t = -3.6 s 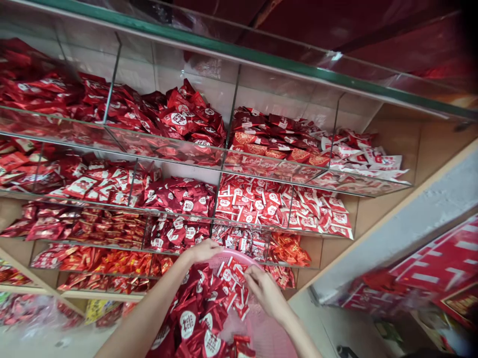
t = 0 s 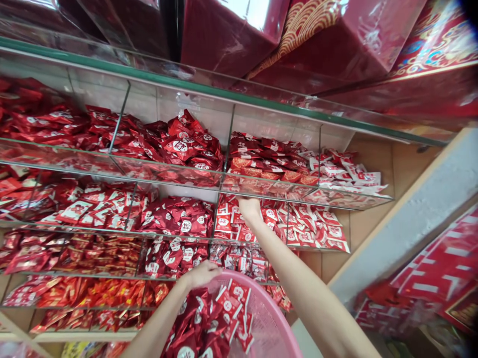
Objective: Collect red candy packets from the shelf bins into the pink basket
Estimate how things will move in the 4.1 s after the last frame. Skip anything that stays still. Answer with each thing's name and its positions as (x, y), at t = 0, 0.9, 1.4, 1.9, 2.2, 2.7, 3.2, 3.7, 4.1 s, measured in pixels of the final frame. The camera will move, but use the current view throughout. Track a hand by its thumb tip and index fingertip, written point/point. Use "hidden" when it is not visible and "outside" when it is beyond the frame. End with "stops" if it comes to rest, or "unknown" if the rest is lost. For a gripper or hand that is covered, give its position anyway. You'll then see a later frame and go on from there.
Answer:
pink plastic basket: (228, 328) (226, 347) (229, 348) (229, 350) (224, 333) (225, 320) (226, 317) (226, 315) (227, 320)
red and white candy packet: hidden (252, 298) (248, 309) (247, 325) hidden hidden hidden hidden hidden
right hand: (237, 191)/(234, 193) (265, 300)/(263, 312) (260, 311)/(260, 325) (252, 290)/(252, 300) (242, 282)/(244, 294) (251, 269)/(251, 280) (234, 200)/(230, 202) (226, 202)/(231, 202) (228, 202)/(236, 202)

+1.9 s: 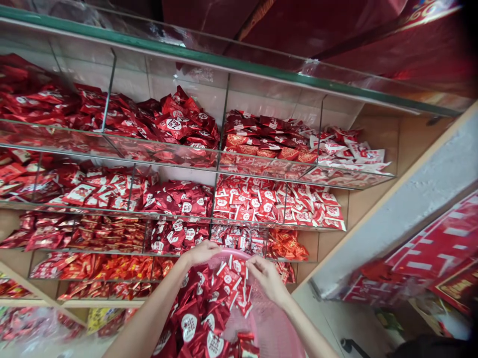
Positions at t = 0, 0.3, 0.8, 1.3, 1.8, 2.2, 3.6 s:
pink plastic basket: (228, 313) (223, 300) (225, 290) (225, 287) (225, 286) (227, 290) (222, 317)
right hand: (249, 264)/(249, 273) (240, 258)/(241, 268) (247, 245)/(248, 256) (232, 183)/(228, 185) (224, 185)/(230, 185) (225, 184)/(234, 185) (253, 297)/(246, 283)

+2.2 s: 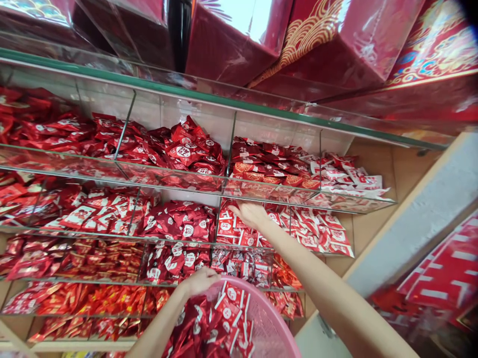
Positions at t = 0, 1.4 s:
pink plastic basket: (230, 328) outside
right hand: (229, 206)/(237, 206) (263, 340)/(253, 320)

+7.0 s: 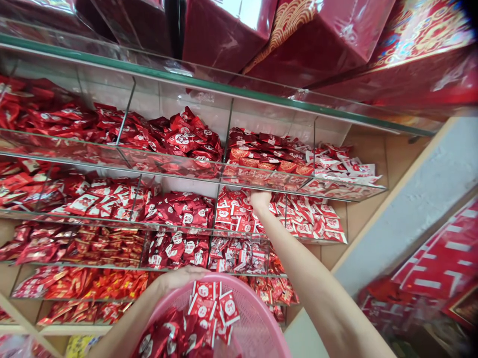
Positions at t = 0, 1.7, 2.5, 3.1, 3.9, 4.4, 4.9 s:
pink plastic basket: (211, 326) outside outside (199, 357) (212, 337) (204, 344) (205, 348)

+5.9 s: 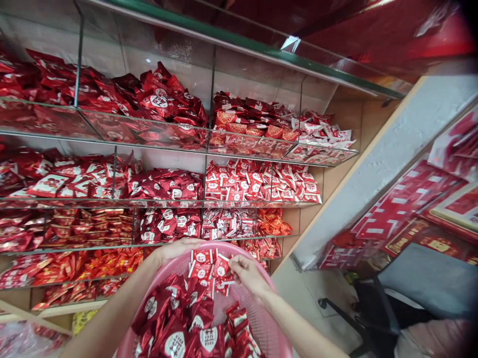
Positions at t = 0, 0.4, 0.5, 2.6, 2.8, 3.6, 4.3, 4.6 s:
pink plastic basket: (204, 310) (205, 312) (204, 313) (206, 294) (206, 290) (209, 283) stops
right hand: (228, 261)/(231, 268) (231, 266)/(235, 273) (232, 263)/(236, 271) (246, 215)/(246, 225) (262, 184)/(258, 186) (237, 170)/(242, 174) stops

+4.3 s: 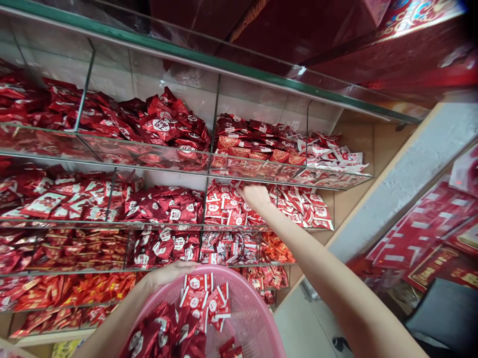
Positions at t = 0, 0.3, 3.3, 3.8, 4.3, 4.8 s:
right hand: (238, 190)/(246, 193) (240, 192)/(248, 194) (220, 295)/(218, 286) (226, 196)/(224, 199) (212, 184)/(216, 187) (222, 182)/(219, 188)

